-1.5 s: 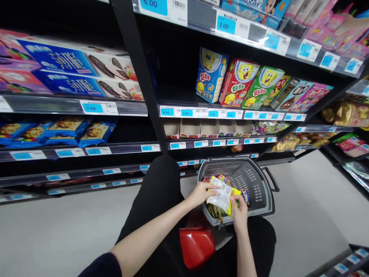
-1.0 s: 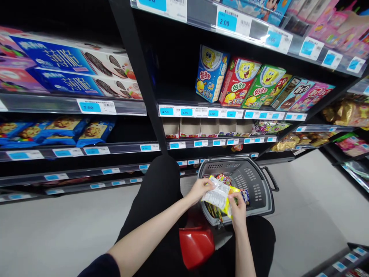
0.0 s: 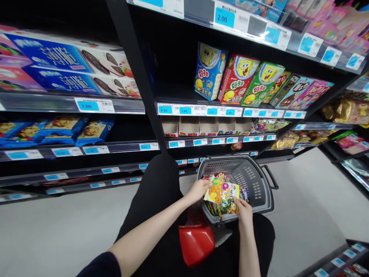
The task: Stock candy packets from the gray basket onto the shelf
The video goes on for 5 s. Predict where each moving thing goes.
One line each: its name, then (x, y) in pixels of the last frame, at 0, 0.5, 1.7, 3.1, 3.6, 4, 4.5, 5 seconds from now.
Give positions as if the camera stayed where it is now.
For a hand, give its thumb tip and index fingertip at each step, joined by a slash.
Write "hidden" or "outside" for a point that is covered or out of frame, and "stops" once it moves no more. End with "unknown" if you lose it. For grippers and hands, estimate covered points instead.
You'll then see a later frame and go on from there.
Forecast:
yellow candy packet: (222, 192) (228, 194) (221, 192) (222, 193) (221, 198) (221, 195) (223, 204) (222, 207)
left hand: (213, 184)/(208, 191) (217, 187)/(212, 194) (211, 183)/(213, 183) (215, 189)/(211, 186) (218, 198)/(217, 191) (217, 187)/(218, 188) (216, 200)/(222, 208) (214, 202)/(217, 190)

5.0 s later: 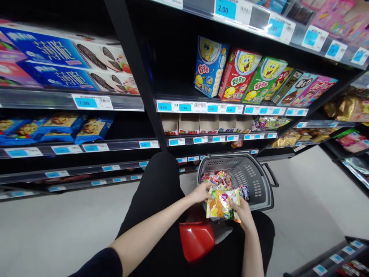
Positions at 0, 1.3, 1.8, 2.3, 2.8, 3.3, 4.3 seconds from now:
purple grape candy packet: hidden hidden (299, 173) (344, 247) (278, 220) (259, 211) (269, 191)
left hand: (214, 199)/(217, 187) (266, 115)/(262, 114) (296, 167)/(291, 168) (323, 237)/(308, 194) (264, 180)/(254, 164) (257, 199)/(255, 175) (259, 190)/(260, 174)

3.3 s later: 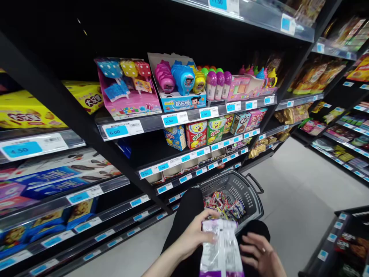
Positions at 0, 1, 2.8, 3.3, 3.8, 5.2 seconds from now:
purple grape candy packet: (221, 250) (226, 231) (248, 231) (253, 231) (240, 223) (249, 242)
left hand: (218, 242)/(219, 219) (219, 235)/(222, 218) (226, 220)/(228, 229) (236, 229)/(229, 204) (225, 215)/(232, 210) (236, 225)/(230, 224)

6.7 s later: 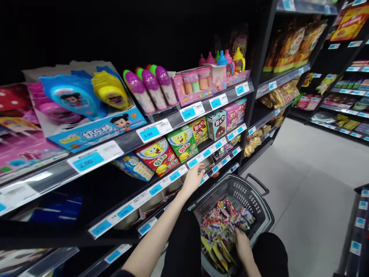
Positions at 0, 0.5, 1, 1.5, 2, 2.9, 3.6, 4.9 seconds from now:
purple grape candy packet: hidden hidden (226, 169) (228, 234) outside outside outside outside
right hand: (242, 237)/(234, 228) (237, 239)/(233, 234) (231, 232)/(229, 235) (249, 246)/(245, 219) outside/(274, 254) outside/(236, 267) outside unknown

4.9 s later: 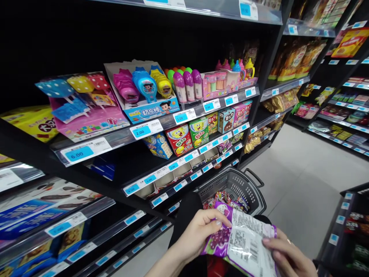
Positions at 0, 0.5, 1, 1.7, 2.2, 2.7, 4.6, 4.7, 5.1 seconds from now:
purple grape candy packet: hidden hidden hidden hidden hidden hidden (230, 154) (230, 160) (243, 215)
left hand: (223, 225)/(229, 227) (225, 229)/(210, 245) (241, 252)/(237, 211) (229, 239)/(224, 202) (227, 240)/(228, 237) (226, 221)/(225, 217) (228, 156)/(227, 156) (227, 165)/(227, 165) (221, 224)/(222, 197)

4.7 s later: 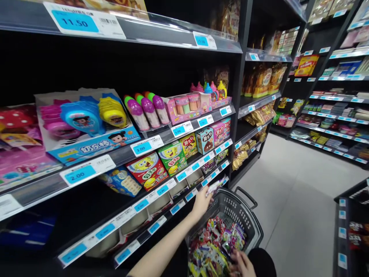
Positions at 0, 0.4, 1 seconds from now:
purple grape candy packet: (215, 186) outside outside
left hand: (212, 193)/(212, 194) outside/(196, 260) outside
right hand: (242, 249)/(233, 248) outside/(248, 239) outside

